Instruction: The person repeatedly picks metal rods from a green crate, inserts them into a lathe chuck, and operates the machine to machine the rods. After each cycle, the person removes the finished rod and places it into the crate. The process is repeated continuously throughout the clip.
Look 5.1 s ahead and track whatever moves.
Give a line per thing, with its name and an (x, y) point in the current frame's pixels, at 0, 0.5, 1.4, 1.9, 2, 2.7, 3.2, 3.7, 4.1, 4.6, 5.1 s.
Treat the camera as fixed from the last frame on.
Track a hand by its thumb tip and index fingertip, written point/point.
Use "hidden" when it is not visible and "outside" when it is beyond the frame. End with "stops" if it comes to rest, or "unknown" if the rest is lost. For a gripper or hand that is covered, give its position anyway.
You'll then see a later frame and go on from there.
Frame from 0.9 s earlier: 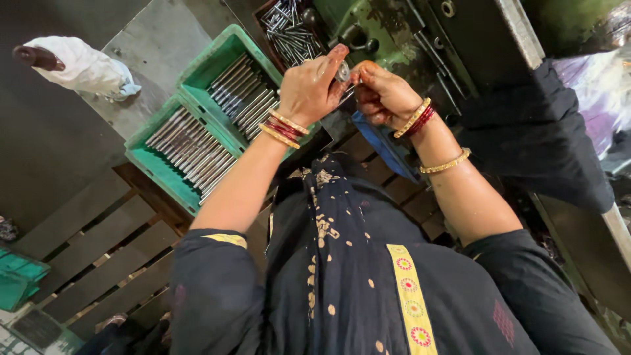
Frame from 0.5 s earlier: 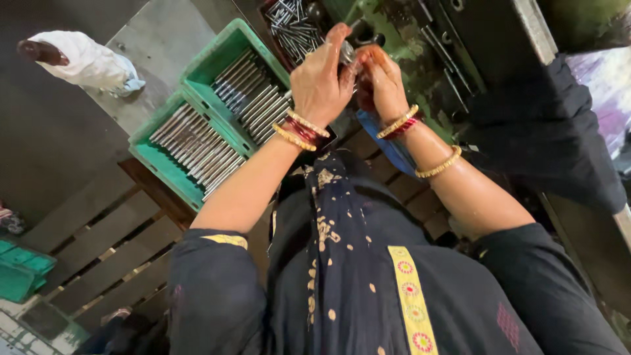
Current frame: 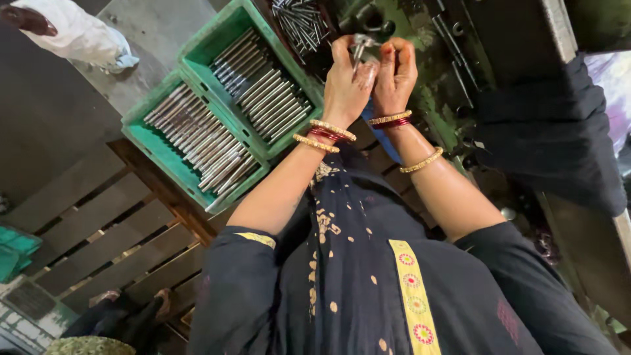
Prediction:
steel rod: (357, 55) (259, 85) hidden hidden hidden hidden hidden hidden hidden hidden hidden
steel rod: hidden hidden (184, 121) (355, 72) (357, 69) (342, 59) (311, 49) (322, 69) (353, 72) (407, 90) (498, 137)
round metal driving dog: (364, 45) (434, 55) (433, 59) (371, 56) (366, 54) (349, 45) (346, 51) (357, 71) (355, 70) (408, 90) (499, 138)
small metal key wrench: hidden hidden hidden (379, 114) (373, 116) hidden hidden (388, 84) (457, 111) (505, 146) (569, 190)
left hand: (369, 62)/(352, 41) (258, 100)/(266, 86) (193, 117)/(189, 118) (362, 76)/(366, 45) (367, 73)/(372, 38) (367, 56)/(360, 31) (364, 57)/(343, 53) (375, 76)/(351, 70) (380, 70)/(351, 73) (436, 90)/(404, 91) (526, 142)/(500, 135)
right hand: (392, 44)/(389, 47) (448, 69)/(447, 71) (444, 71)/(441, 78) (384, 69)/(374, 80) (377, 71)/(367, 79) (360, 47)/(353, 51) (360, 56)/(338, 69) (393, 78)/(374, 90) (455, 107)/(440, 113) (503, 145)/(485, 149) (564, 190)/(554, 187)

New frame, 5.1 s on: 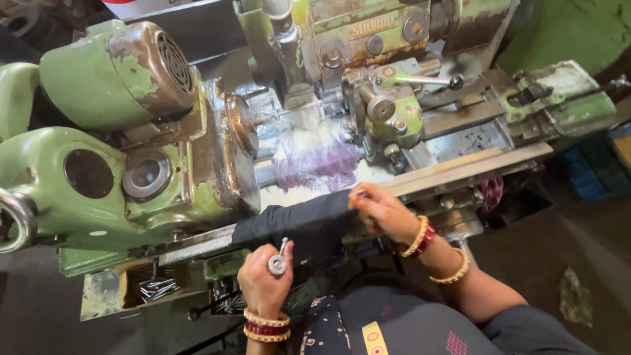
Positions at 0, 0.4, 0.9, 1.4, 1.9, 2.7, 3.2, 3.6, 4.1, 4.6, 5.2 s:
steel rod: (276, 265) (299, 129) (324, 128) (318, 120) (319, 119) (303, 110) (307, 125) (302, 112) (300, 111) (301, 110) (307, 100)
steel rod: hidden (307, 101) (307, 101) (307, 101) (308, 100) (305, 103) (307, 123) (307, 110) (307, 108) (311, 120) (309, 111)
round metal driving dog: (277, 264) (274, 106) (297, 112) (293, 107) (296, 106) (280, 108) (283, 119) (278, 120) (274, 121) (273, 121) hidden
small metal key wrench: (360, 194) (458, 52) hidden hidden hidden hidden hidden hidden hidden hidden hidden
left hand: (290, 241)/(275, 263) (292, 81)/(291, 104) (306, 100)/(304, 95) (301, 104)/(304, 106) (304, 102)/(307, 103) (281, 98)/(287, 99) (286, 106)/(293, 109) (283, 107)/(290, 105) (283, 106)/(287, 108) (296, 113)/(295, 112) (314, 129)/(290, 118)
right hand: (357, 199)/(355, 204) (449, 48)/(449, 45) (452, 83)/(448, 76) (452, 91)/(447, 81) (456, 91)/(451, 80) (448, 99)/(451, 95) (458, 86)/(458, 77) (459, 82)/(460, 74) (451, 98)/(452, 89) (595, 90)/(597, 68) (565, 163)/(562, 162)

